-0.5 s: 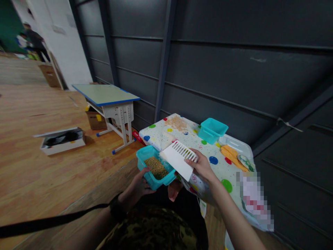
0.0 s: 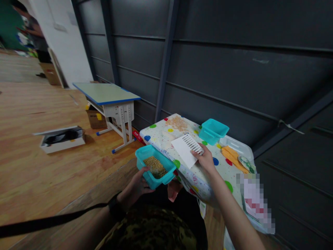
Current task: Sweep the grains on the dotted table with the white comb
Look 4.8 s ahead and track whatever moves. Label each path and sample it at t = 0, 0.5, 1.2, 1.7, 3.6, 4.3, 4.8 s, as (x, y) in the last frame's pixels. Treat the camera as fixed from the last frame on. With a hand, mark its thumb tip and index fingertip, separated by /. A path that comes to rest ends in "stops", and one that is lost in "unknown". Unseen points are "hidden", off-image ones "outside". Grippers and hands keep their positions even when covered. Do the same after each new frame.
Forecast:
left hand: (150, 167)/(153, 169) (149, 166)/(151, 167) (148, 168)/(147, 164) (147, 166)/(148, 165) (147, 173)/(145, 163) (147, 172)/(147, 165) (147, 166)/(147, 165)

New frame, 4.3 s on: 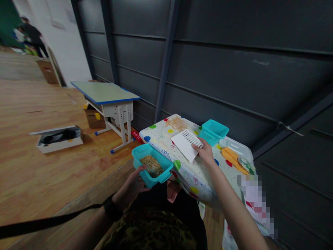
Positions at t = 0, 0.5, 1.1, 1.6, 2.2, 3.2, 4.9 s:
white comb: hidden (180, 153) (192, 143) (179, 148) (178, 146) (184, 140) (171, 144)
white rice grains: (160, 142) (160, 143) (160, 142) (160, 143) (159, 144) (149, 165) (148, 164)
left hand: (147, 174)/(146, 167) (147, 168)/(147, 166) (147, 166)/(148, 166) (146, 167)/(146, 166) (146, 168)/(145, 164) (144, 165)/(144, 164) (143, 164)/(144, 163)

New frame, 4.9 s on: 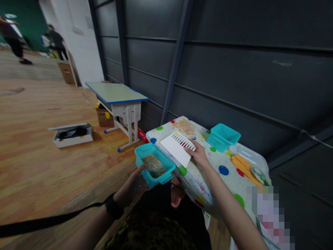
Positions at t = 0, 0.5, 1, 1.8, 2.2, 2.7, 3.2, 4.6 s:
white comb: (177, 148) (176, 149) (179, 144) (181, 137) (181, 135) (176, 137) (173, 140) (170, 140)

